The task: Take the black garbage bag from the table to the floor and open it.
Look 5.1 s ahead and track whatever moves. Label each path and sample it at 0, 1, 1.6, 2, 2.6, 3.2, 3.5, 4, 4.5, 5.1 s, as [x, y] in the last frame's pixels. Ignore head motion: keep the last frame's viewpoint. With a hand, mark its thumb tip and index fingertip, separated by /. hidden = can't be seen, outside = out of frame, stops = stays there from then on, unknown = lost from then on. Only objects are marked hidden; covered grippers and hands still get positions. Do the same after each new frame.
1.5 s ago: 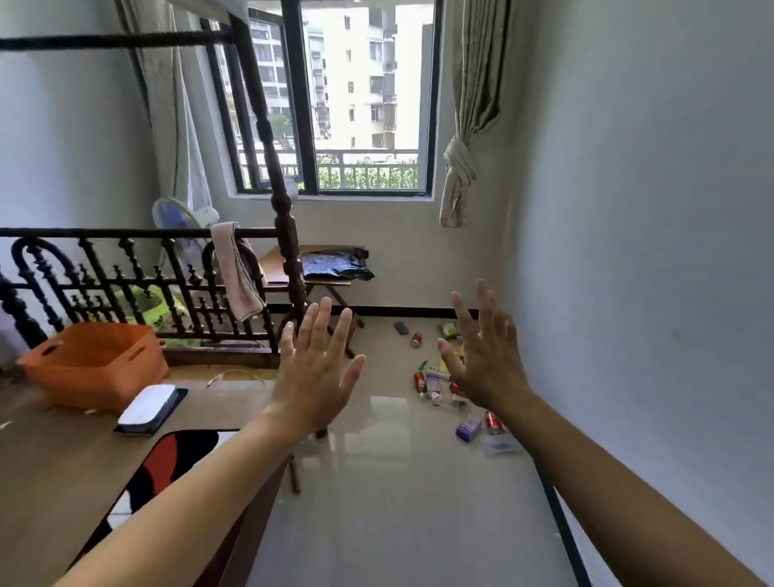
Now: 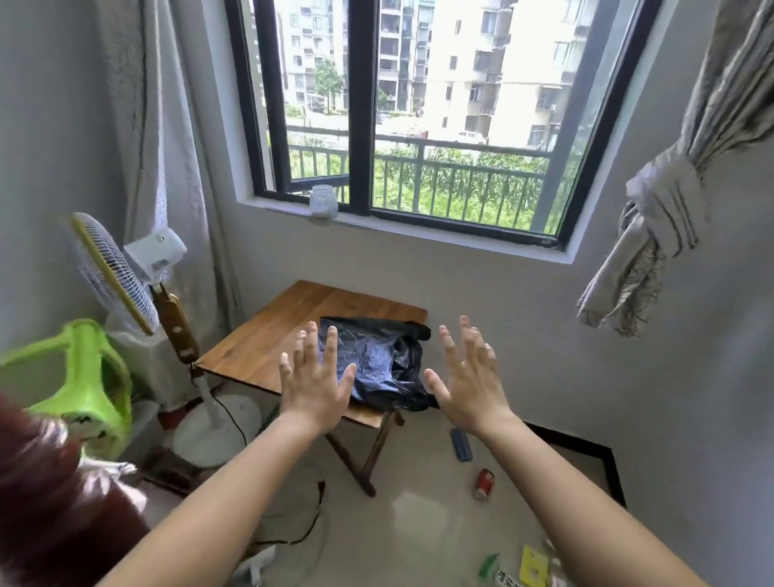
black garbage bag: [377, 361] [377, 361] [383, 344] [475, 333] [526, 450] [463, 510] [479, 508] [494, 488] [469, 500] [463, 519]
left hand: [352, 365]/[328, 327] [374, 329]/[368, 318] [388, 337]/[388, 340] [474, 316]/[474, 319] [508, 412]/[507, 414] [452, 477]/[452, 484] [453, 470]/[454, 474] [476, 455]/[484, 456] [463, 466]/[466, 469] [471, 486]/[460, 488]
right hand: [428, 370]/[445, 327] [410, 344]/[425, 339] [428, 359]/[425, 361] [533, 354]/[529, 360] [584, 475]/[577, 484] [516, 559]/[514, 563] [532, 546]/[531, 546] [527, 494]/[523, 508] [499, 521]/[523, 511] [504, 505]/[500, 509]

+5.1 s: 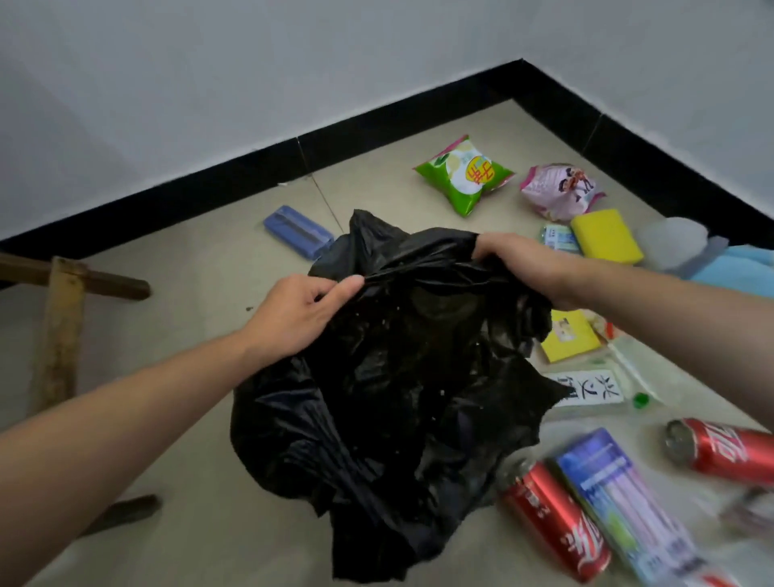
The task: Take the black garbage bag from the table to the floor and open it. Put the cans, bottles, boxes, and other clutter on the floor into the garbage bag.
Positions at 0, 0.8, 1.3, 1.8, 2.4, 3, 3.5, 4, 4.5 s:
black garbage bag: [399, 387] [347, 371] [358, 382] [360, 394] [341, 370] [341, 384] [317, 475] [310, 431] [301, 406]
red cola can: [374, 250] [374, 250] [374, 250] [374, 250] [374, 250] [374, 250] [374, 250] [374, 250] [397, 250]
left hand: [362, 281]/[339, 314] [304, 287]/[286, 275] [311, 423]/[350, 413] [338, 469]/[308, 449] [291, 386]/[296, 323] [305, 510]/[335, 433] [330, 372]/[330, 344] [290, 303]/[291, 306] [321, 287]/[296, 287]
right hand: [473, 256]/[466, 275] [382, 274]/[413, 243] [475, 457]/[454, 391] [452, 456]/[448, 433] [409, 490]/[411, 402] [396, 314]/[371, 275] [385, 351]/[358, 331] [334, 267]/[377, 244] [404, 281]/[425, 242]

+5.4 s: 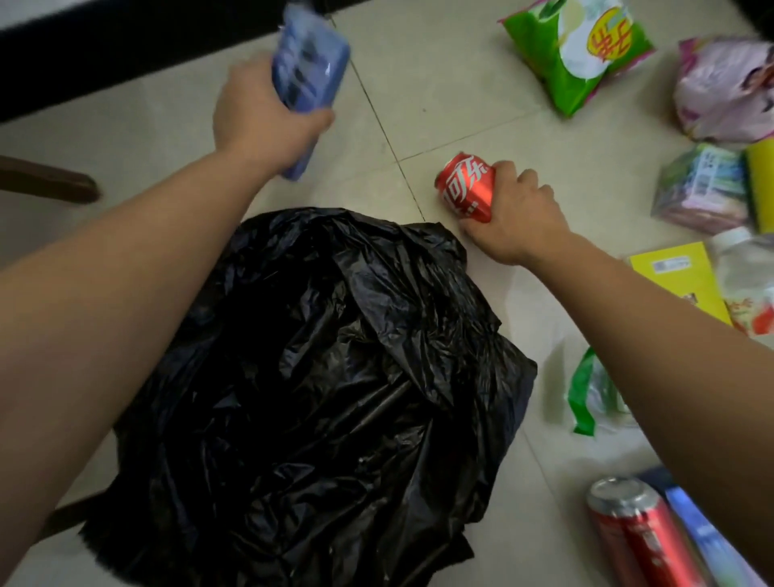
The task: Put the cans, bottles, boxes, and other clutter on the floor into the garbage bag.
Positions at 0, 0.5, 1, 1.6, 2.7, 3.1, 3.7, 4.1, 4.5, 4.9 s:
blue rectangular pack: [307, 79] [283, 349] [298, 328] [325, 294] [322, 280] stops
red cola can: [469, 188] [466, 182] [450, 300] [376, 286] [380, 277] stops
white and green rice cake packet: [599, 393] [599, 393] [599, 393] [599, 393] [698, 400] [690, 393] [598, 281] [329, 374] [339, 366] [316, 372]
clear plastic water bottle: [747, 288] [747, 288] [747, 288] [747, 288] outside outside outside [466, 333] [450, 334] [468, 333]
left hand: [334, 113]/[292, 79] [325, 335]/[258, 283] [331, 309]/[259, 272] [331, 310]/[310, 262] [689, 435]/[684, 382] [700, 426]/[694, 374] [660, 253]/[539, 179] [357, 342]/[284, 315] [356, 361]/[321, 319] [479, 363]/[465, 312]
right hand: [464, 222]/[501, 173] [437, 167]/[440, 180] [424, 294]/[461, 283] [372, 301]/[412, 260] [767, 362]/outside [771, 363]/outside outside [439, 372]/[456, 346] [437, 368]/[464, 317] [650, 341]/[647, 315]

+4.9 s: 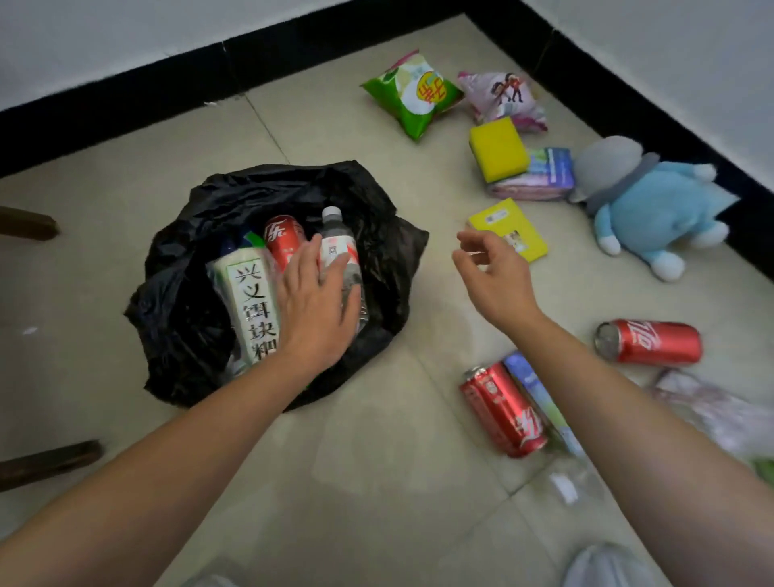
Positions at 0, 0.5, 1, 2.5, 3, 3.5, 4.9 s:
red cola can: [503, 410] [510, 422] [449, 359] [275, 314] [287, 327] stops
purple and pink pack: [542, 399] [560, 384] [527, 335] [319, 260] [328, 261] stops
small yellow notebook: [510, 231] [510, 231] [510, 231] [510, 231] [510, 231] [510, 231] [480, 290]
red cola can: [648, 343] [648, 343] [648, 343] [648, 343] [648, 343] [648, 343] [579, 318]
left hand: [355, 287]/[342, 257] [518, 455]/[520, 381] [460, 380]/[431, 339] [275, 302]/[241, 292] [267, 252]/[252, 235] [481, 242]/[470, 218] [508, 322]/[474, 274]
right hand: [458, 252]/[458, 240] [540, 360]/[556, 347] [525, 306]/[536, 302] [316, 267]/[346, 229] [431, 237]/[460, 213] [569, 298]/[616, 277] [555, 325]/[612, 291]

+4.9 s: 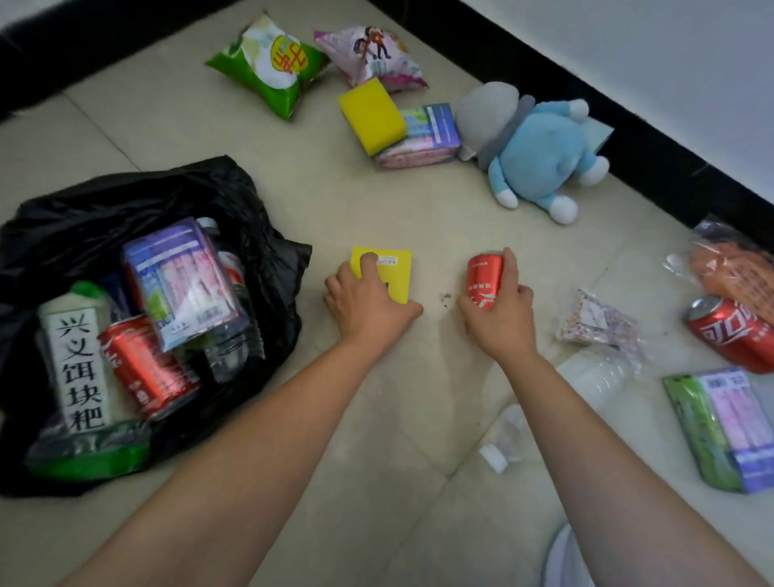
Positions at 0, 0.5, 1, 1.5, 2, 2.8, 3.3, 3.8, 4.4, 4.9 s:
black garbage bag: [139, 324] [139, 324] [139, 324] [123, 317] [110, 295] [129, 308] stops
small yellow notebook: [382, 275] [70, 211] [94, 335] [88, 343] stops
red cola can: [486, 281] [353, 220] [227, 251] [113, 264] [93, 283] stops
clear plastic water bottle: [562, 405] [562, 405] [562, 405] [562, 405] [562, 405] [562, 405] [507, 381] [495, 346] [350, 326] [95, 289]
clear bag of beads: [600, 324] [600, 324] hidden hidden hidden [606, 307] [520, 271] [481, 260] [443, 266] [287, 189]
left hand: [415, 303]/[372, 259] [155, 240]/[63, 196] [60, 307]/[53, 298] outside outside [507, 360]/[489, 321] [479, 374]/[457, 307] [502, 383]/[471, 316] [365, 343]/[325, 294] [141, 266]/[38, 237]
right hand: [461, 295]/[508, 248] [319, 210]/[365, 189] [174, 261]/[227, 202] [47, 310]/[73, 217] [87, 280]/[112, 233] [605, 302]/[620, 282] [534, 268]/[531, 272] [493, 279]/[511, 256] [436, 257]/[463, 256] [286, 177]/[304, 189]

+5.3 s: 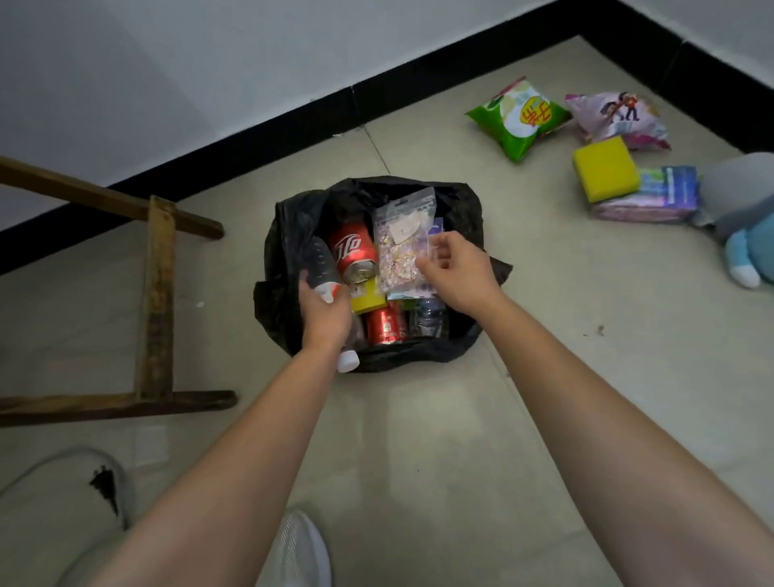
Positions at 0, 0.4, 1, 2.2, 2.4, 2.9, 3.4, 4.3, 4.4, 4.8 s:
clear plastic water bottle: [329, 297] [289, 344] stops
clear bag of beads: [404, 242] [395, 245] [352, 260] [352, 260] [352, 260] [352, 260] [352, 260] hidden hidden hidden
yellow sponge: [606, 168] [606, 168] [606, 168] [606, 168] [606, 168] [606, 168] [558, 232] [364, 250] [358, 262] [345, 252]
purple and pink pack: [653, 195] [653, 195] [653, 195] [653, 195] [653, 195] [658, 193] [598, 245] [496, 188] [450, 207] [417, 233]
left hand: [339, 284]/[306, 271] [356, 262]/[334, 229] [423, 243]/[414, 219] [422, 229]/[416, 209] [510, 198]/[499, 165] [588, 202]/[571, 166] [592, 201]/[568, 184] [379, 240]/[351, 228] [370, 253]/[345, 238] [354, 251]/[335, 225]
right hand: [416, 254]/[429, 241] [408, 259]/[421, 242] [547, 278]/[556, 271] [504, 189]/[508, 198] [575, 227]/[594, 207] [633, 224]/[648, 174] [584, 279]/[608, 237] [494, 210]/[518, 178] [451, 231]/[472, 188] [416, 265]/[427, 213]

